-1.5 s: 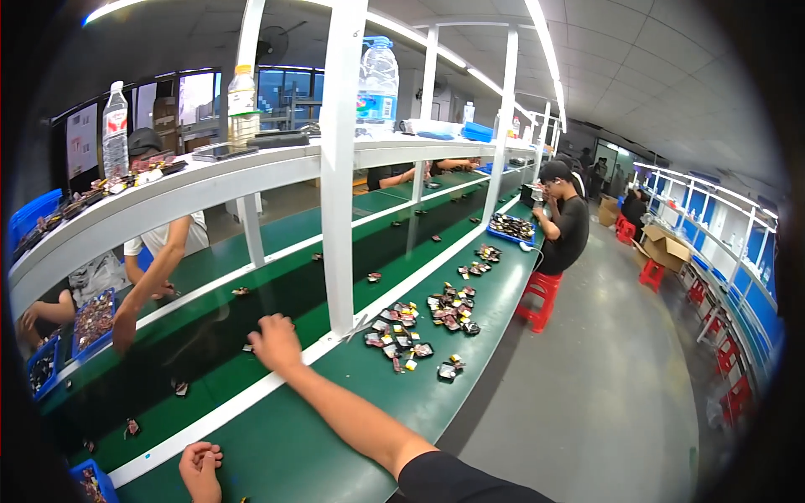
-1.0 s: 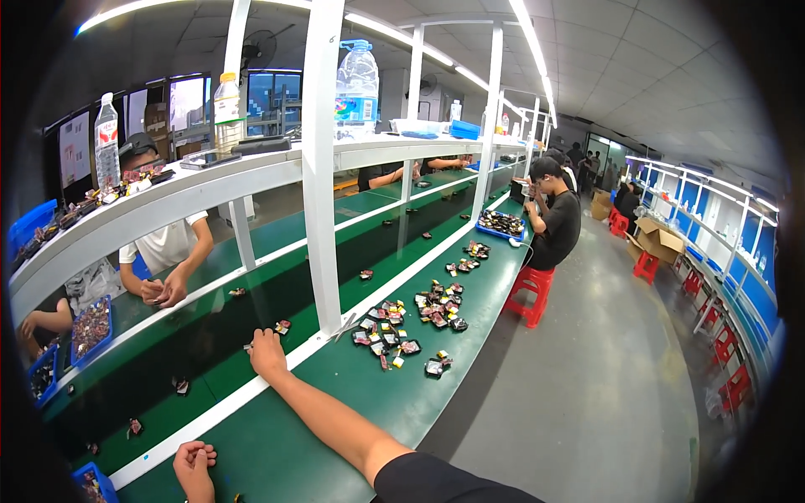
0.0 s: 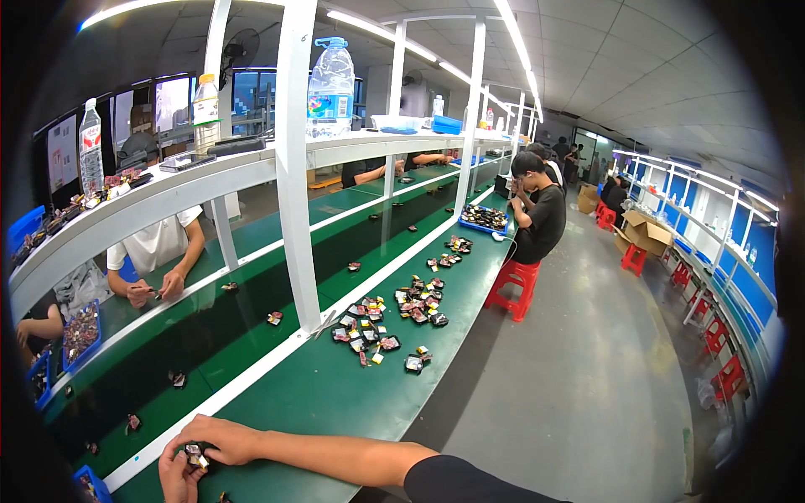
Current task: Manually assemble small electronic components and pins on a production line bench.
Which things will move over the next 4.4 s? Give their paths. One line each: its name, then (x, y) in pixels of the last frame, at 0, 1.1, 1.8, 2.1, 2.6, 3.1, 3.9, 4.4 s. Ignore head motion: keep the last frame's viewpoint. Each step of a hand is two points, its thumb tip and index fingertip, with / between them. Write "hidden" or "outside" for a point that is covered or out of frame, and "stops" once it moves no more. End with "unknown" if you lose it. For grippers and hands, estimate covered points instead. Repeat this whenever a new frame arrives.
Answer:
small black electronic module with flex cables: (195, 454) (191, 451) (193, 446) (187, 448) (193, 459) (182, 448) (178, 447) (174, 446)
left hand: (181, 450)/(184, 439) (198, 451)/(195, 437) (204, 453)/(198, 435) (198, 456)/(190, 439) (196, 452)/(195, 445) (194, 452)/(192, 437) stops
right hand: (212, 460)/(183, 442) (211, 451)/(204, 446) (212, 454)/(208, 449) (204, 450)/(202, 446) (205, 455)/(203, 450) (204, 454)/(201, 449) (204, 455)/(196, 450) (201, 456)/(193, 449)

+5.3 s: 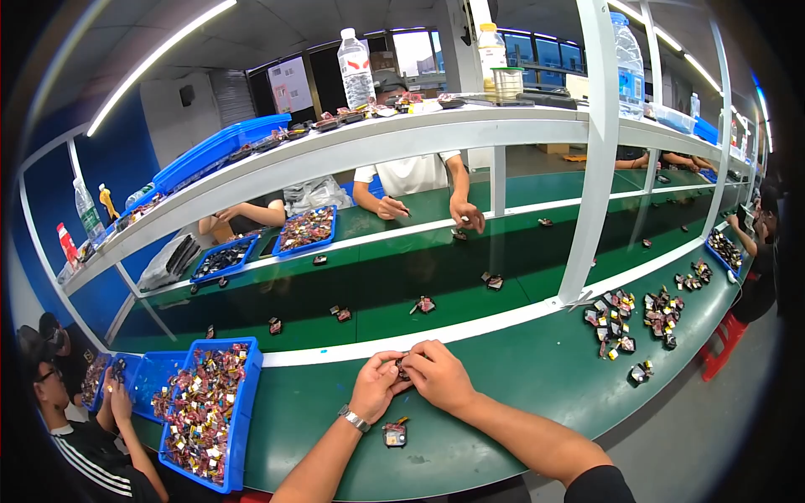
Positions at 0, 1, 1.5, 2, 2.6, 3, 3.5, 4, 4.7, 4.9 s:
small black electronic module with flex cables: (402, 370) (390, 360) (548, 256) (572, 262) stops
small black electronic module with flex cables: (493, 280) (493, 280) (493, 280) (495, 275) (386, 383) (380, 366) (392, 383) (401, 375) stops
left hand: (397, 367)/(398, 356) (390, 363)/(390, 349) (395, 363)/(398, 351) (398, 362)/(404, 354) (399, 364)/(411, 359) (395, 362)/(402, 347) (406, 374)/(417, 361) (403, 380)/(409, 362) (402, 375)/(403, 362) (398, 376)/(400, 363)
right hand: (409, 371)/(408, 362) (398, 375)/(398, 355) (532, 263)/(537, 253) (516, 275)/(529, 266) (422, 383)/(406, 353) (421, 372)/(411, 352) (419, 387)/(417, 380) (417, 386)/(413, 381) (410, 384)/(408, 376) (406, 381)/(406, 376)

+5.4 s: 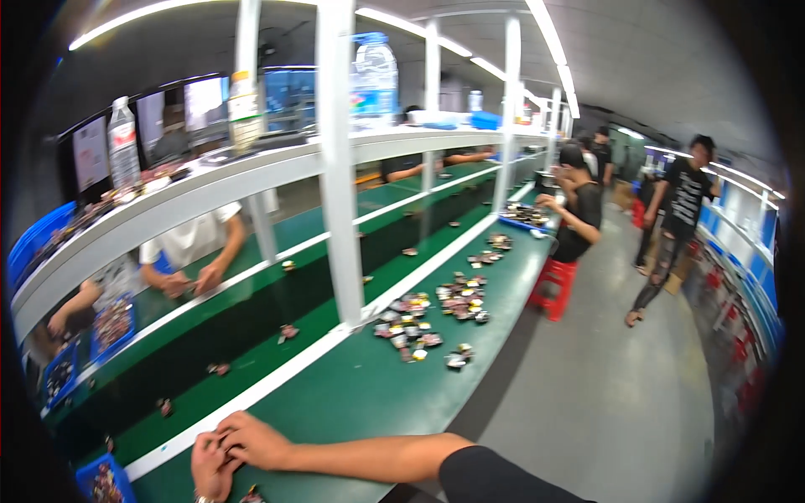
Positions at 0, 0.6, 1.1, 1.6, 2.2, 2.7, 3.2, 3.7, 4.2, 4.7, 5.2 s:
small black electronic module with flex cables: (224, 443) (218, 441) (218, 440) (234, 429) (211, 439) (207, 441) (199, 444) (195, 441) (197, 447) (199, 446) (196, 412)
left hand: (223, 450)/(216, 437) (221, 446)/(213, 436) (234, 447)/(228, 435) (224, 440)/(214, 428) (231, 448)/(224, 436) (232, 448)/(225, 437) (229, 450)/(223, 440) (226, 445)/(220, 435) (228, 442)/(225, 429) (231, 440)/(227, 428) (193, 407)/(188, 400)
right hand: (234, 450)/(229, 448) (232, 448)/(228, 445) (245, 447)/(237, 441) (235, 445)/(236, 441) (241, 449)/(230, 444) (244, 448)/(232, 443) (242, 449)/(232, 443) (238, 447)/(226, 441) (235, 437)/(231, 432) (241, 437)/(236, 433) (268, 408)/(261, 400)

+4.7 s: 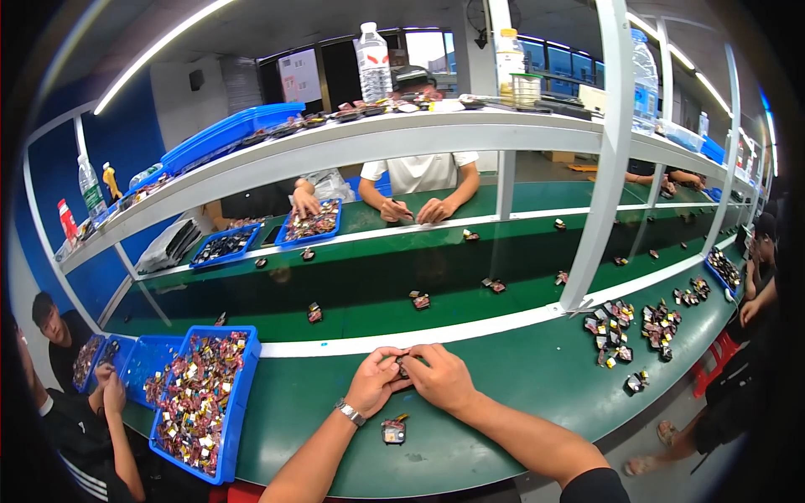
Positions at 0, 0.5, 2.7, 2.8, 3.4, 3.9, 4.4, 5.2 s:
small black electronic module with flex cables: (402, 366) (399, 329) (380, 310) stops
small black electronic module with flex cables: (494, 285) (494, 285) (521, 285) (514, 290) (418, 397) stops
small black electronic module with flex cables: (420, 299) (420, 299) (420, 299) (420, 299) (420, 299) (414, 335) (382, 364) (391, 362)
left hand: (398, 366)/(400, 354) (369, 322)/(367, 314) (377, 352)/(380, 347) (378, 353)/(381, 347) (381, 354)/(384, 352) (380, 349)/(385, 345) (395, 362)/(406, 350) (400, 368)/(407, 354)
right hand: (414, 367)/(411, 362) (457, 352)/(456, 342) (524, 292)/(530, 279) (520, 300)/(524, 285) (468, 308)/(484, 288) (440, 345)/(443, 314) (415, 374)/(403, 352) (412, 381)/(408, 373)

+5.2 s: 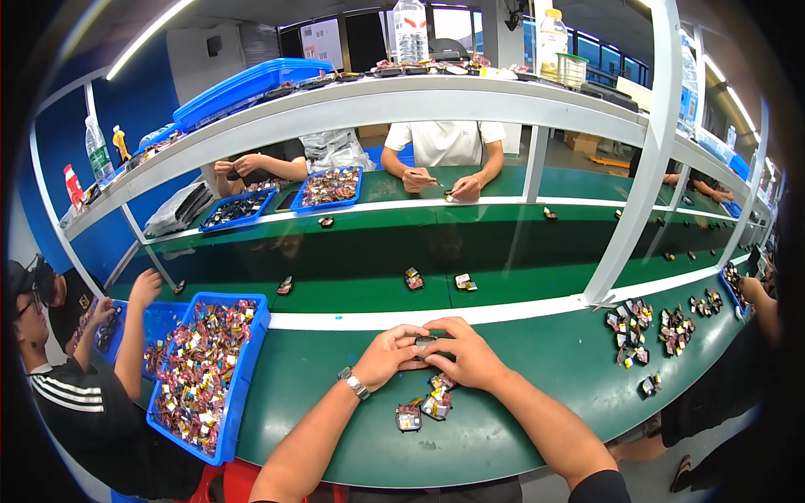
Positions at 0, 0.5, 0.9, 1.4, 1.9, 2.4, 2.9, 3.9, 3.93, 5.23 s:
small black electronic module with flex cables: (424, 346) (425, 344) (423, 346) (424, 341) (423, 339) (424, 342) (422, 343) (554, 271) (555, 271) (578, 273)
small black electronic module with flex cables: (413, 279) (413, 279) (413, 279) (413, 279) (413, 279) (413, 279) (413, 279) (413, 279) (413, 279) (501, 270)
right hand: (431, 364)/(427, 355) (429, 357)/(427, 350) (426, 354)/(423, 346) (426, 352)/(419, 341) (424, 351)/(420, 340) (429, 346)/(429, 340) (429, 349)/(427, 341) (548, 274)/(553, 268) (546, 273)/(554, 266) (490, 283)/(506, 266)

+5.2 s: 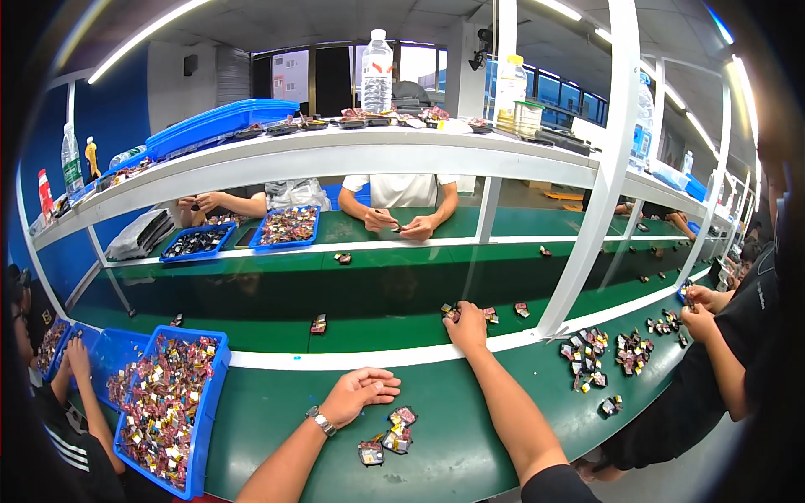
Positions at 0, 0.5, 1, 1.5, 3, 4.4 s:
small black electronic module with flex cables: (452, 313) (384, 402) (395, 391) (406, 387) (395, 388) (392, 380)
left hand: (382, 384)/(390, 377) (365, 374)/(382, 379) (372, 386)/(381, 375) (370, 389)/(378, 377) (378, 395)/(384, 380) (374, 385)/(380, 372)
right hand: (443, 322)/(458, 305) (386, 408)/(381, 371) (393, 403)/(383, 387) (388, 399)/(387, 390) (388, 401)/(388, 394) (395, 395)/(393, 384)

